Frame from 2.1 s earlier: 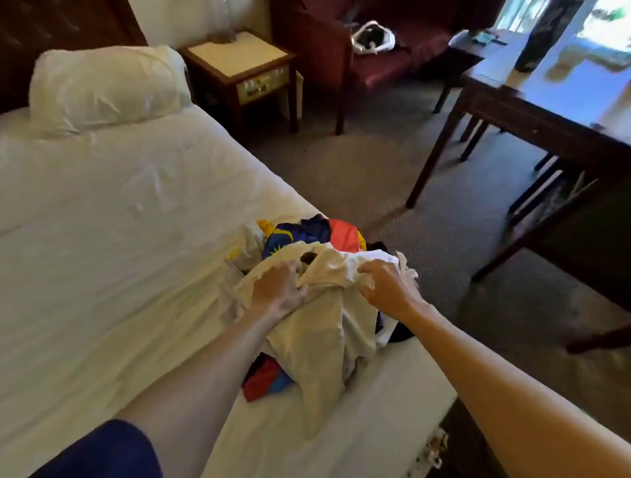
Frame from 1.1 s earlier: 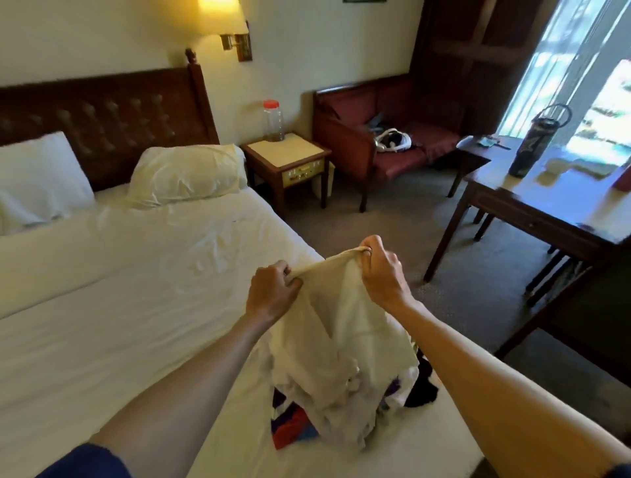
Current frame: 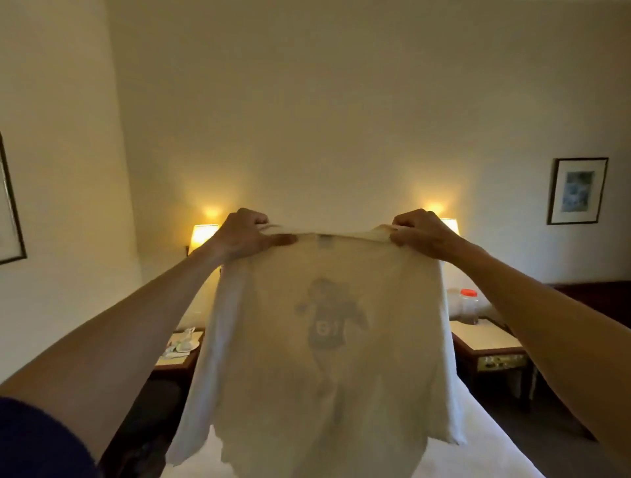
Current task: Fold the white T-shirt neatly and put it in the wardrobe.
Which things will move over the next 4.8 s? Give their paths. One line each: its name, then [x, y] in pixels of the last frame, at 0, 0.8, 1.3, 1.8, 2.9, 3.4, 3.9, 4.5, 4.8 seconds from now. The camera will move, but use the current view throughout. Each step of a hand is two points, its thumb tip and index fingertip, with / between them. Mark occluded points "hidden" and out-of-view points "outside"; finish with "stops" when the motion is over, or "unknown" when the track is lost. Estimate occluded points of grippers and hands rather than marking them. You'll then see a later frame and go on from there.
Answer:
white T-shirt with printed figure: [325, 370] [347, 356] [338, 348] [334, 409] outside outside outside outside outside
left hand: [296, 234]/[261, 241] [258, 220]/[246, 244] [250, 213]/[247, 233] [254, 276]/[254, 284] [362, 401]/[362, 415] outside outside outside outside
right hand: [390, 234]/[397, 245] [410, 216]/[415, 232] [403, 215]/[406, 230] [389, 278]/[389, 290] outside outside outside outside outside

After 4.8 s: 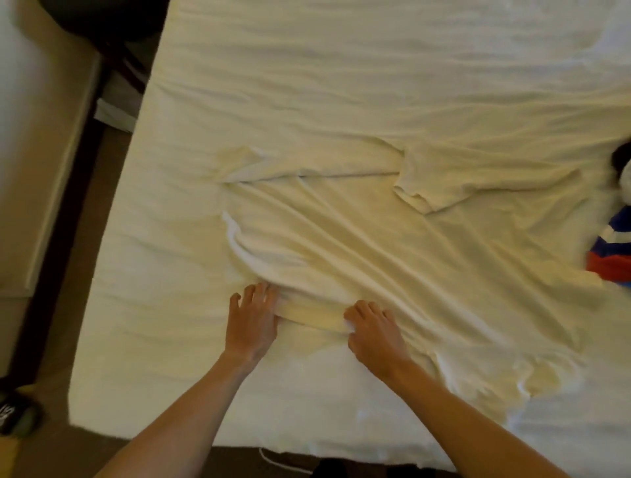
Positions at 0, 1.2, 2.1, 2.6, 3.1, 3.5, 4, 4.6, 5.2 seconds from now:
white T-shirt with printed figure: [394, 256] [364, 266] [364, 270] [368, 249] [363, 220] [371, 208] [364, 220] [387, 215] [387, 217]
left hand: [267, 327]/[272, 299] [206, 292]/[236, 298] [198, 321]/[183, 312] [244, 187]/[243, 170] [245, 152]/[244, 152] [258, 134]/[244, 122] [399, 140]/[389, 144] [449, 77]/[449, 84] [485, 170]/[490, 166]
right hand: [358, 343]/[350, 327] [284, 333]/[283, 335] [265, 342]/[266, 329] [315, 186]/[312, 170] [319, 135]/[319, 141] [334, 132]/[332, 111] [464, 162]/[455, 133] [532, 120]/[528, 118] [551, 147]/[557, 153]

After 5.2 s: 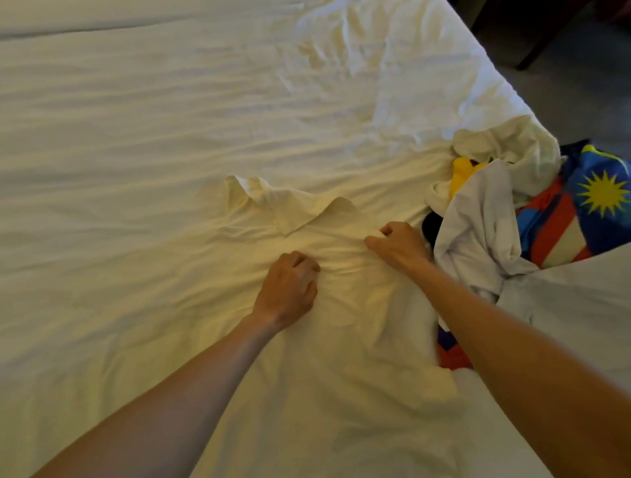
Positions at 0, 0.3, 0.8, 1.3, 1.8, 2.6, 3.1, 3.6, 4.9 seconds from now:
white T-shirt with printed figure: [227, 365] [221, 361] [228, 375] [228, 394] [224, 397] [228, 416] [227, 418] [211, 430] [218, 440]
left hand: [312, 284]/[317, 274] [315, 291]/[313, 261] [368, 355]/[364, 318] [372, 372]/[362, 333] [395, 463]/[382, 414] outside/[397, 473] outside outside outside/[369, 476]
right hand: [367, 237]/[376, 240] [383, 234]/[393, 227] [418, 338]/[429, 364] [439, 356]/[444, 351] [478, 424]/[478, 433] outside outside outside outside/[477, 444]

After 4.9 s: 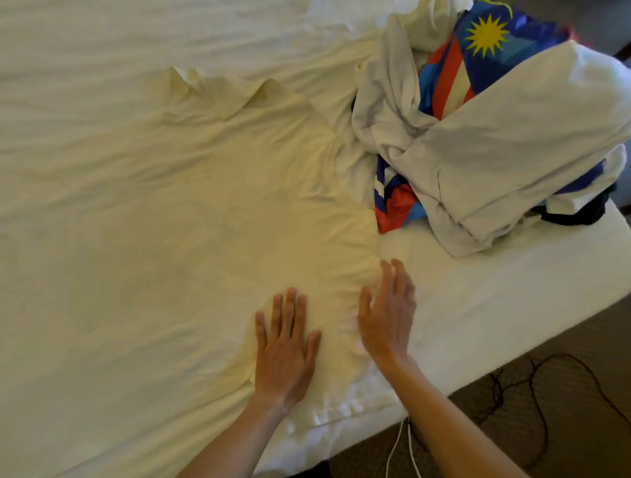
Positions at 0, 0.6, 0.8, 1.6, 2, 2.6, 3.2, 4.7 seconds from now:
white T-shirt with printed figure: [173, 271] [173, 259] [195, 252] [195, 218] [194, 222] [166, 234] [144, 233] [140, 221]
left hand: [314, 331]/[298, 298] [267, 204]/[256, 177] [188, 179]/[164, 160] [229, 146]/[232, 128] [205, 117]/[199, 93] outside outside [78, 138]/[86, 133]
right hand: [368, 286]/[381, 263] [285, 204]/[280, 176] [323, 154]/[343, 133] [250, 104]/[242, 102] [256, 112]/[251, 91] [125, 174]/[130, 148] [106, 189]/[108, 160] [176, 103]/[171, 99]

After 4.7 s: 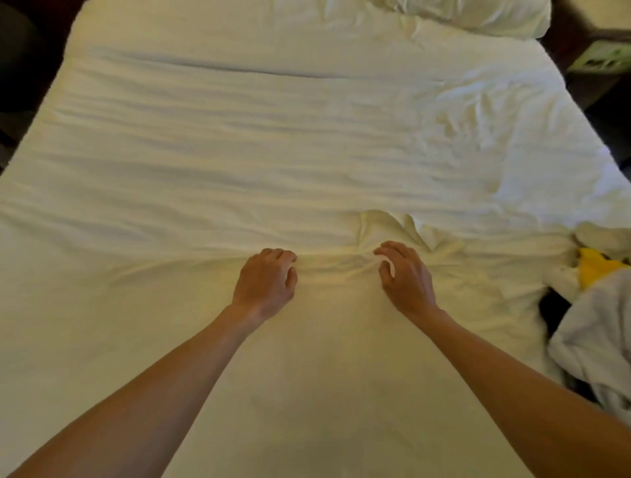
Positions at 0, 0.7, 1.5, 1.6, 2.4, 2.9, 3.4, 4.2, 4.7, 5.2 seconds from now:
white T-shirt with printed figure: [315, 375] [329, 374] [342, 423] [343, 429] [334, 442] [331, 454] [340, 459] [351, 460] stops
left hand: [289, 270]/[293, 263] [347, 257]/[346, 257] [364, 357]/[362, 357] [365, 367]/[363, 368] [389, 393]/[400, 373] [397, 388]/[401, 356] [419, 427]/[425, 410] [425, 376]/[430, 392] [423, 361]/[427, 371] [437, 357]/[408, 362]
right hand: [387, 263]/[377, 253] [441, 240]/[435, 233] [482, 388]/[476, 376] [484, 402]/[478, 391] [494, 337]/[497, 321] [481, 434]/[468, 434] [500, 419]/[512, 397] [507, 361]/[498, 353] [487, 332]/[471, 302] [482, 346]/[480, 325]

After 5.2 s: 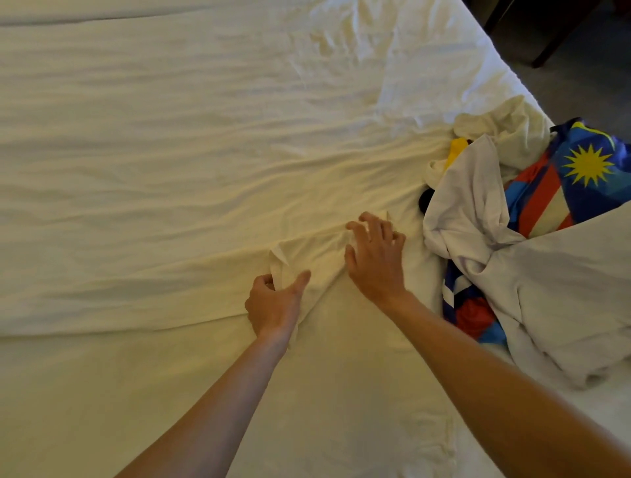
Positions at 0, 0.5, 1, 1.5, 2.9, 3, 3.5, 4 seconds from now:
white T-shirt with printed figure: [227, 373] [215, 380] [213, 378] [203, 387] [182, 401] [180, 401] [175, 397] [176, 394]
left hand: [304, 268]/[283, 280] [227, 304]/[225, 302] [35, 344]/[33, 306] outside outside outside outside outside
right hand: [353, 249]/[351, 231] [303, 289]/[302, 261] [141, 340]/[135, 325] [128, 331]/[114, 328] [104, 371]/[91, 362] [97, 368]/[88, 360] [92, 369]/[80, 362] [111, 367]/[92, 357]

